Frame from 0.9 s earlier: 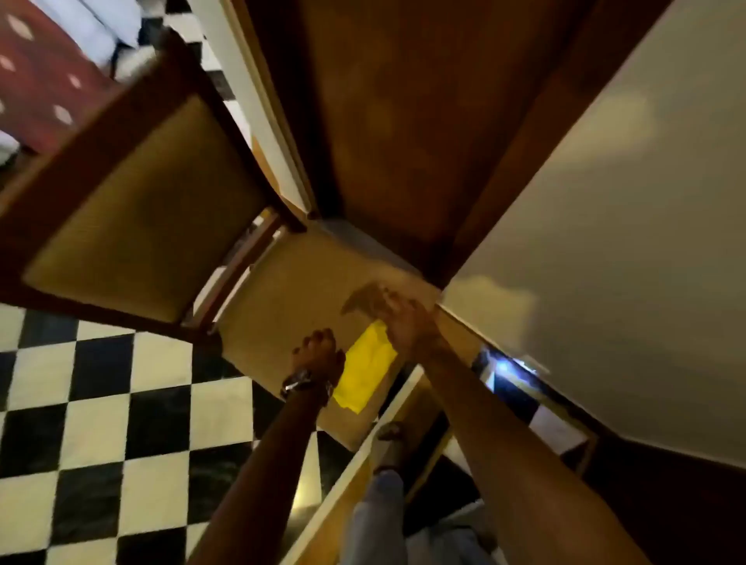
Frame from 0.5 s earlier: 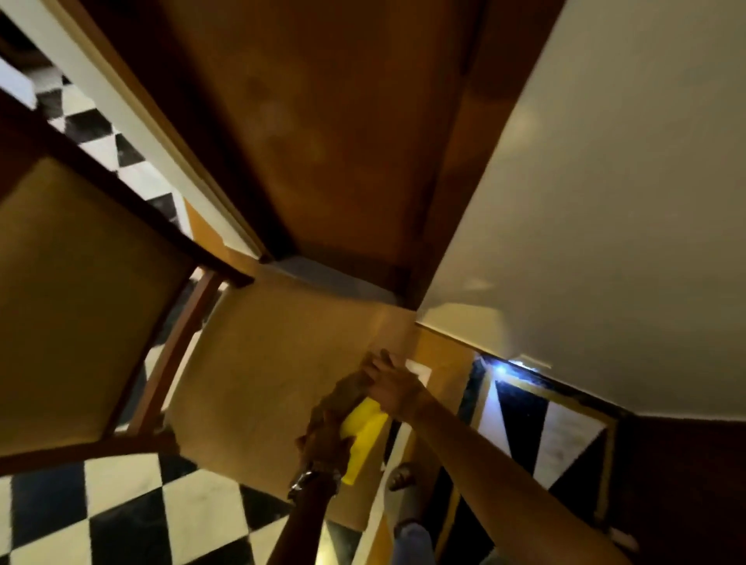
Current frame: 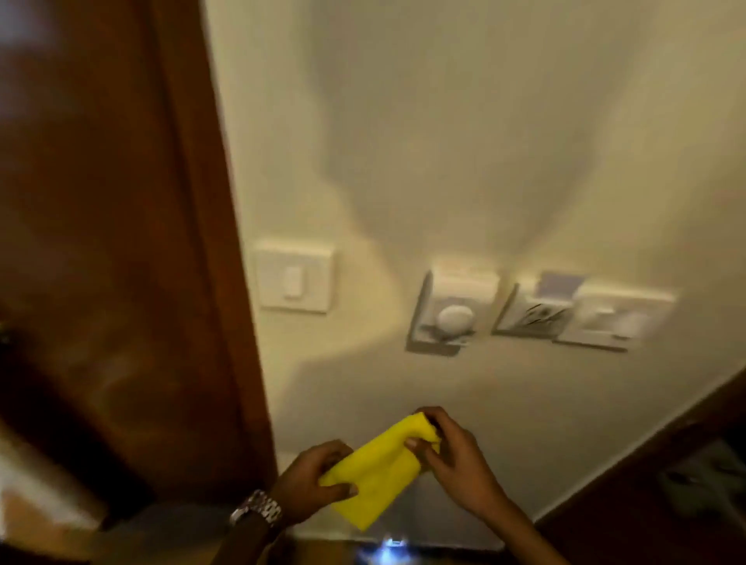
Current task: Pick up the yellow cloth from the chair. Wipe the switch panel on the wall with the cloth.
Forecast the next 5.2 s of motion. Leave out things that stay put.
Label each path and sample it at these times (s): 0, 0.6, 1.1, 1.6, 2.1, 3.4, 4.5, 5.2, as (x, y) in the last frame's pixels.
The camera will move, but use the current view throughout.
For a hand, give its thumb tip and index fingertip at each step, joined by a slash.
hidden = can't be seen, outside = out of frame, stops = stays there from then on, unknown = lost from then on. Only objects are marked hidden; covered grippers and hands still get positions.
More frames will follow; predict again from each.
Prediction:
yellow cloth: (380, 469) (569, 357) (564, 335) (563, 336) (577, 351) (562, 330) (574, 334) (555, 348)
left hand: (352, 496)/(352, 474) (679, 247)/(632, 239) (643, 57)/outside (646, 53)/outside (642, 52)/outside (638, 53)/outside (637, 52)/outside (635, 55)/outside
right hand: (410, 439)/(414, 420) (580, 327)/(586, 316) (522, 335)/(544, 306) (526, 340)/(554, 304) (547, 352)/(562, 323) (521, 331)/(530, 296) (534, 333)/(571, 303) (507, 354)/(533, 314)

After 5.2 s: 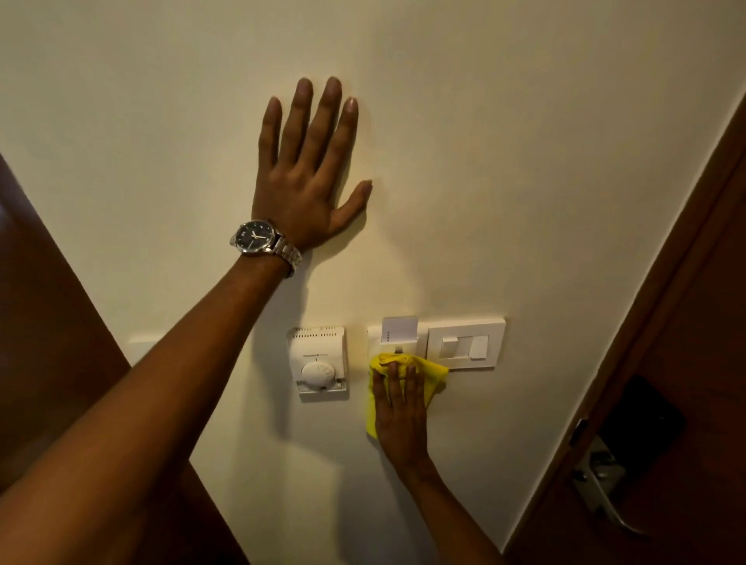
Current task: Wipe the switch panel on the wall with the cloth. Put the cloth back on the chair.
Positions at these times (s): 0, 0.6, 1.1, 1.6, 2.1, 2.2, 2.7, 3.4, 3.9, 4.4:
yellow cloth: (401, 388) (401, 381) (409, 379) (396, 359) (394, 358) (395, 377) (401, 355) (396, 429) outside outside
left hand: (363, 170)/(335, 96) (359, 169)/(333, 98) (360, 168)/(332, 96) (360, 170)/(334, 97) (361, 168)/(335, 95) (361, 168)/(334, 96) (360, 171)/(337, 98) (369, 175)/(343, 99) (205, 524)/(250, 518) outside
right hand: (377, 397)/(388, 359) (395, 385)/(390, 356) (395, 382)/(401, 354) (371, 366)/(376, 333) (367, 360)/(375, 333) (367, 379)/(377, 348) (369, 361)/(386, 328) (395, 427)/(398, 391) (252, 506)/(252, 486) outside

